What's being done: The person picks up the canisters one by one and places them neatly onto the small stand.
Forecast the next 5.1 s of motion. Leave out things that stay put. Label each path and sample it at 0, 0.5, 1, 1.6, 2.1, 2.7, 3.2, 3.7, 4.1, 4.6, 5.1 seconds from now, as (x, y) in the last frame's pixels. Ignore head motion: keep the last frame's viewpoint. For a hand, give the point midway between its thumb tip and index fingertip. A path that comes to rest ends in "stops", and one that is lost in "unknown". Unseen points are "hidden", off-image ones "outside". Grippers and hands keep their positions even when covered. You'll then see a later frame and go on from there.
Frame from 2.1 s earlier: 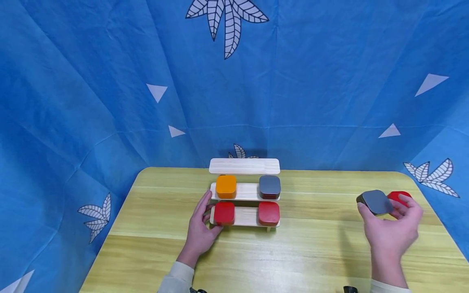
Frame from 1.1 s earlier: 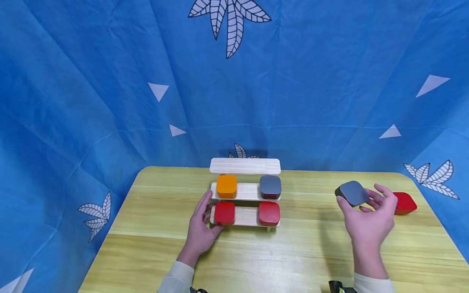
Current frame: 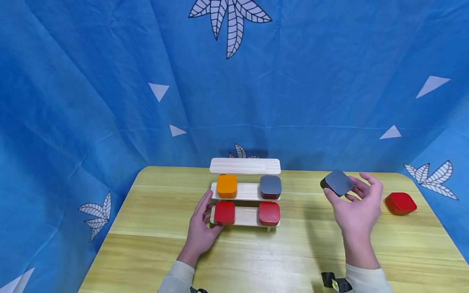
gray-lidded square canister: (337, 183) (329, 180) (322, 177) (310, 174) (300, 170) (289, 166) (277, 162) (264, 159) (253, 160) (239, 158) (231, 161)
right hand: (343, 179) (335, 176) (328, 174) (315, 170) (306, 166) (295, 162) (282, 157) (269, 155) (257, 155) (242, 154) (233, 156)

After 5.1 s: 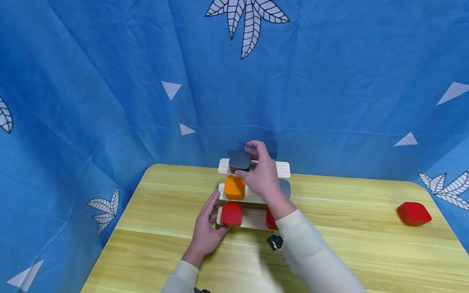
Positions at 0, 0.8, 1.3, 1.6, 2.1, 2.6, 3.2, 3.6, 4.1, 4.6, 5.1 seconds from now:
right hand: (243, 158) (239, 158) (243, 159) (245, 160) (255, 160) (268, 162) (279, 163) (284, 163) (289, 164) (295, 165) (303, 166)

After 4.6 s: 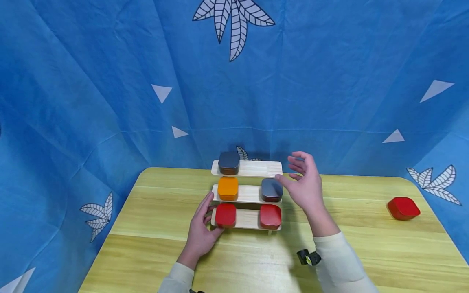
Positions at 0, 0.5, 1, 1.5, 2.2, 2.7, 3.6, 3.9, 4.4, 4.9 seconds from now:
right hand: (286, 164) (294, 165) (303, 170) (312, 174) (323, 178) (331, 180) (349, 186) (355, 188) (364, 194) (376, 201)

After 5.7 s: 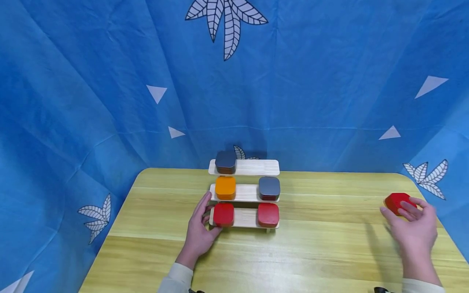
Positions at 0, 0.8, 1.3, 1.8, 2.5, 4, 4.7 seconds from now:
right hand: (395, 199) (409, 200) (409, 200) (409, 198) (408, 197) (408, 200) (405, 196)

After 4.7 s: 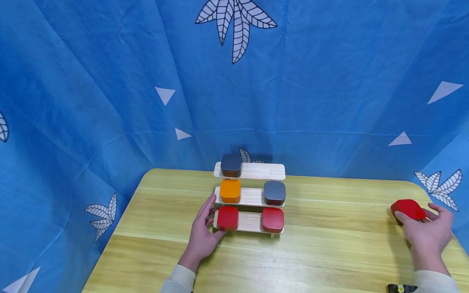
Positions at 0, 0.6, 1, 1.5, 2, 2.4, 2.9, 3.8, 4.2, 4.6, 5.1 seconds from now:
red-lidded square canister: (407, 211) (402, 207) (400, 202) (395, 196) (388, 192) (380, 188) (371, 185) (347, 177) (335, 173) (325, 170) (311, 167)
right hand: (415, 205) (410, 202) (408, 196) (405, 191) (396, 187) (387, 183) (378, 179) (354, 171) (342, 168) (331, 166) (317, 163)

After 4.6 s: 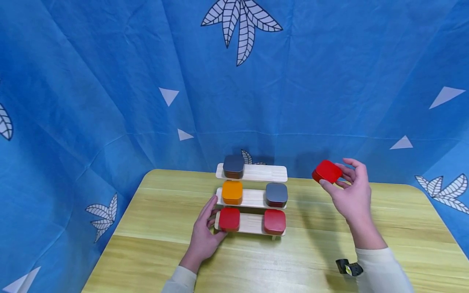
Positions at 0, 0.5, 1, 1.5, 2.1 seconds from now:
red-lidded square canister: (327, 173) (313, 170) (304, 168) (293, 167) (283, 167)
right hand: (333, 168) (319, 165) (310, 164) (299, 163) (287, 163)

